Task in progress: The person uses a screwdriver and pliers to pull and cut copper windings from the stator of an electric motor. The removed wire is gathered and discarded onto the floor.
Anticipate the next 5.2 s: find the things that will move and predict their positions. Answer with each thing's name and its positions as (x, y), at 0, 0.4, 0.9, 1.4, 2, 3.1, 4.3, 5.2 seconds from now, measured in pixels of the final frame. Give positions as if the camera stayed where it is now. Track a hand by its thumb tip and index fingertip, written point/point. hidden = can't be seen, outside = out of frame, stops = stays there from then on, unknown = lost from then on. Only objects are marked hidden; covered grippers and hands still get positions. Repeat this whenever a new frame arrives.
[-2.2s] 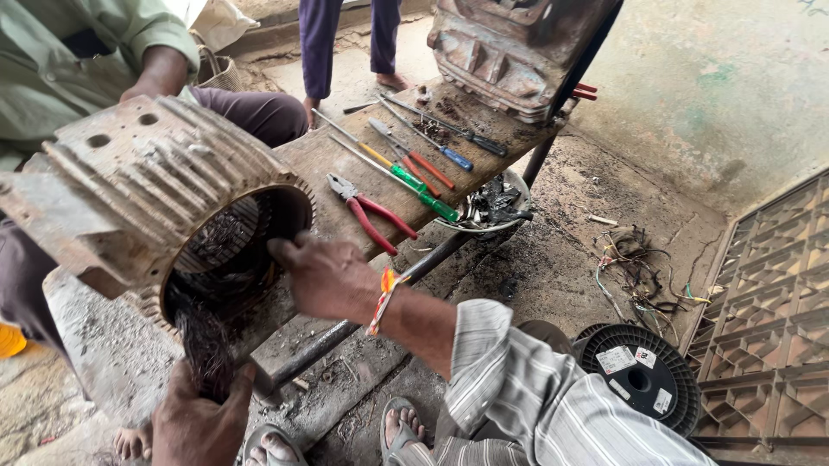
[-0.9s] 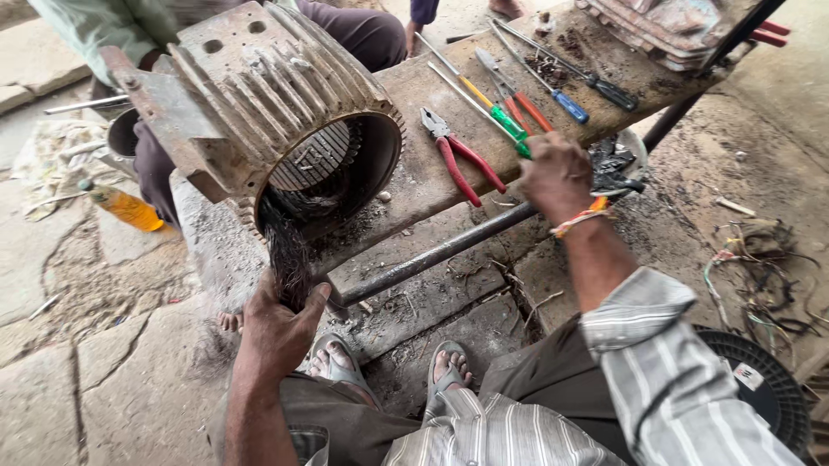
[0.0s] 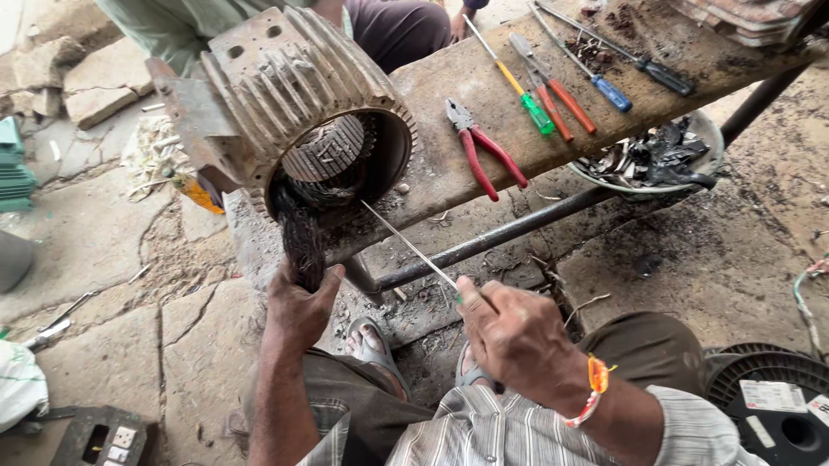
long green-handled screwdriver: (440, 274) (464, 259) (441, 245) (446, 235) (437, 240) (433, 231) (490, 309) (438, 334)
bundle of dark copper wire: (301, 238) (305, 240) (306, 240) (317, 243) (314, 245) (319, 238) (305, 249) (279, 221)
left hand: (338, 269)/(325, 257) (339, 273)/(327, 259) (343, 275)/(326, 260) (345, 282)/(326, 269) (339, 283)/(329, 270) (346, 273)/(336, 254) (342, 274)/(307, 268) (341, 193)/(339, 184)
right hand: (464, 304)/(462, 269) (493, 297)/(498, 273) (468, 288)/(477, 285) (467, 271)/(492, 288) (455, 287)/(489, 306) (450, 263)/(455, 277) (504, 343)/(511, 342) (497, 347)/(483, 336)

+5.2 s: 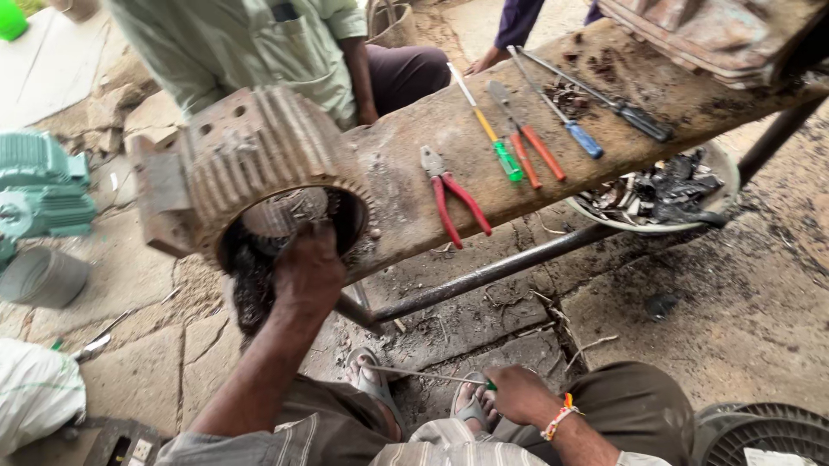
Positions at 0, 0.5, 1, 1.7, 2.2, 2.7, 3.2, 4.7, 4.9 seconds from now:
long green-handled screwdriver: (440, 377) (432, 385) (436, 379) (443, 375) (446, 374) (462, 367) (427, 376) (138, 267) (211, 326)
red-handled pliers: (449, 194) (449, 194) (449, 194) (449, 194) (449, 194) (449, 194) (449, 194) (448, 216) (455, 207)
left hand: (326, 244)/(326, 234) (310, 255)/(318, 226) (303, 257)/(320, 237) (321, 234)/(304, 265) (306, 245)/(320, 242) (411, 364)/(428, 332) (447, 377)/(459, 358) (76, 219)/(147, 244) (217, 299)/(252, 312)
right hand: (502, 394)/(490, 381) (488, 400)/(488, 393) (498, 393)/(487, 382) (499, 389)/(500, 389) (492, 388)/(497, 381) (484, 387)/(492, 383) (461, 318)/(480, 285) (473, 244)/(487, 237) (456, 235)/(481, 241)

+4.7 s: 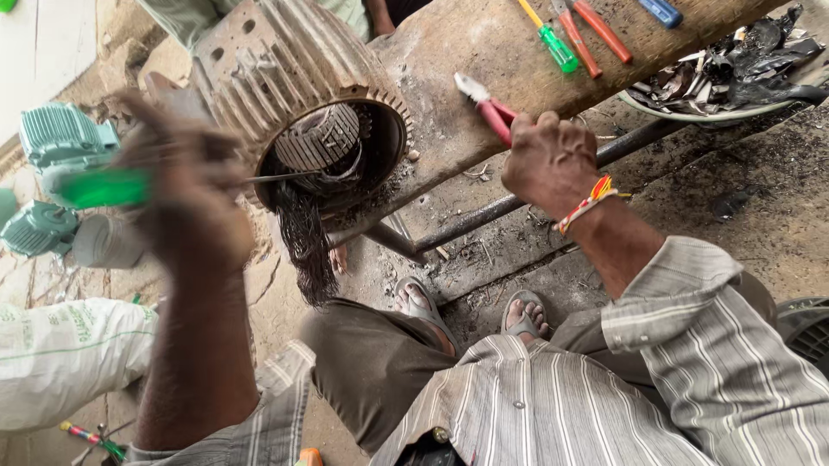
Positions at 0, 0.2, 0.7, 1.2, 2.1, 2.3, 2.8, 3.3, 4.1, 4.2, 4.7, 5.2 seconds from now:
long green-handled screwdriver: (194, 184) (271, 246) (410, 342) (499, 215) (506, 178) (513, 154) (507, 153) (501, 167) (447, 207) (452, 227) (400, 281) (276, 296)
red-handled pliers: (497, 116) (507, 105) (560, 166) (593, 198) (633, 189) (714, 152) (623, 200) (627, 206) (616, 199) (604, 200) (567, 253) (374, 202)
left hand: (125, 130)/(197, 160) (273, 219)/(308, 232) (532, 416)/(512, 330) (585, 252)/(573, 242) (570, 201)/(557, 213) (586, 173)/(577, 182) (586, 163)/(573, 169) (566, 174)/(552, 179) (529, 222)/(511, 189) (525, 245)/(517, 217) (472, 290)/(455, 262) (276, 264)/(233, 243)
right hand: (523, 147)/(538, 138) (505, 139)/(531, 144) (546, 200)/(552, 217) (580, 250)/(585, 241) (617, 224)/(617, 217) (680, 188)/(685, 197) (592, 231)/(596, 239) (603, 227)/(618, 227) (601, 229)/(604, 230) (589, 234)/(600, 241) (549, 261)/(538, 243) (426, 227)/(385, 194)

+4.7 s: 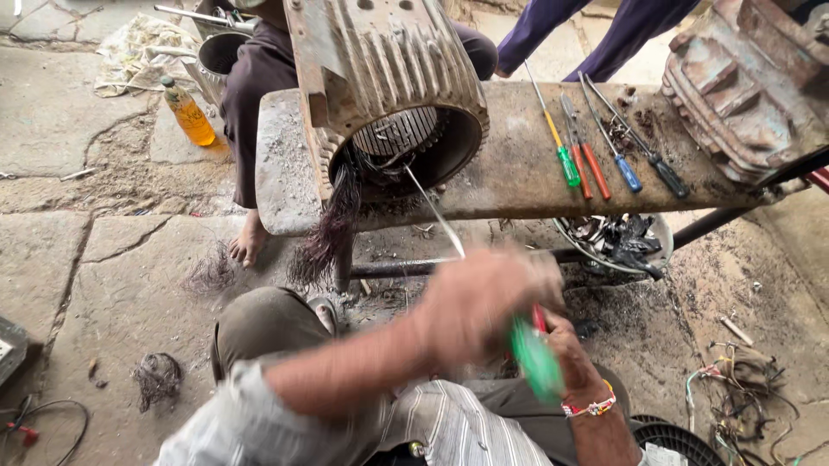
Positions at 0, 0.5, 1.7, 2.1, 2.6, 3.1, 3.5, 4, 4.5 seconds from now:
long green-handled screwdriver: (479, 285) (340, 255) (348, 228) (346, 226) (351, 231) (351, 232) (354, 234) (348, 235) (340, 233)
red-handled pliers: (538, 315) (449, 208) (442, 187) (436, 174) (445, 177) (430, 180) (438, 168) (442, 174) (445, 193)
bundle of dark copper wire: (335, 220) (335, 220) (360, 190) (361, 187) (366, 191) (365, 191) (367, 191) (366, 193) (362, 197)
left hand: (547, 313)/(560, 284) (352, 223)/(325, 183) (360, 224)/(340, 200) (360, 219)/(342, 200) (365, 223)/(344, 203) (366, 223)/(349, 202) (368, 226)/(349, 205) (363, 228)/(348, 208) (360, 226)/(343, 208)
right hand: (515, 317)/(501, 300) (489, 249)/(433, 205) (440, 243)/(452, 250) (435, 215)/(437, 219) (478, 186)/(438, 168) (427, 225)/(434, 219) (468, 172)/(445, 188) (443, 208)/(440, 210) (481, 244)/(470, 222)

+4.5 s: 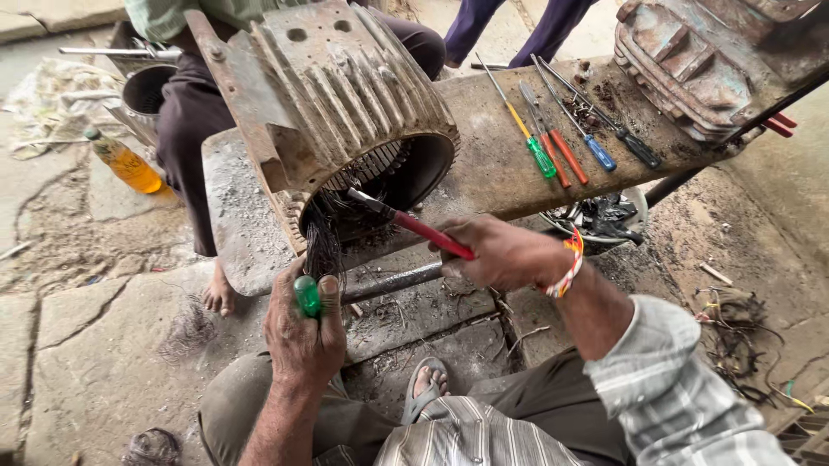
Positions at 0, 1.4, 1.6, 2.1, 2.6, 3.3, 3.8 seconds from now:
long green-handled screwdriver: (307, 291) (321, 288) stops
red-handled pliers: (409, 224) (400, 229) (393, 233) (394, 204) (386, 224) stops
left hand: (327, 281)/(305, 261) (338, 276)/(318, 259) (342, 275)/(323, 259) (344, 276)/(318, 255) stops
right hand: (456, 271)/(440, 248) (424, 252)/(412, 267) (402, 277)/(407, 285) (417, 243)/(417, 249) (399, 268)/(415, 243) (412, 270)/(422, 246) (411, 271)/(415, 251)

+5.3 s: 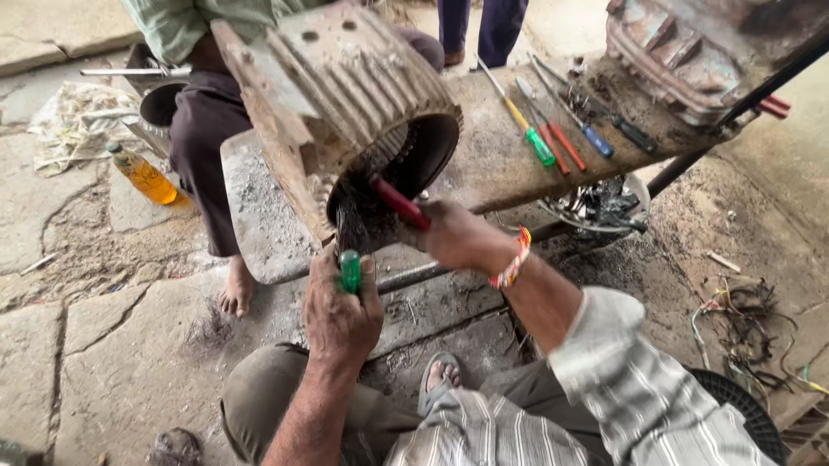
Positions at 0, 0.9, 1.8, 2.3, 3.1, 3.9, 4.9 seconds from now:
long green-handled screwdriver: (350, 268) (341, 268) (300, 281) (493, 388) (461, 268) (366, 307) (405, 248)
red-handled pliers: (392, 198) (390, 190) (461, 309) (459, 333) (459, 344) (464, 347) (467, 347)
bundle of dark copper wire: (352, 225) (368, 219) (399, 210) (493, 207) stops
ribbed electric motor stator housing: (350, 110) (350, 110) (356, 115) (409, 113) stops
left hand: (364, 261)/(336, 243) (362, 257)/(331, 245) (329, 261)/(320, 275) (524, 416)/(551, 379) (537, 340)/(509, 300) (403, 352)/(391, 341) (430, 236)/(420, 250)
right hand: (411, 240)/(419, 230) (418, 234)/(429, 218) (465, 334)/(471, 341) (464, 349)/(472, 350) (476, 358)/(477, 359) (478, 363)/(479, 361) (485, 364)/(483, 362)

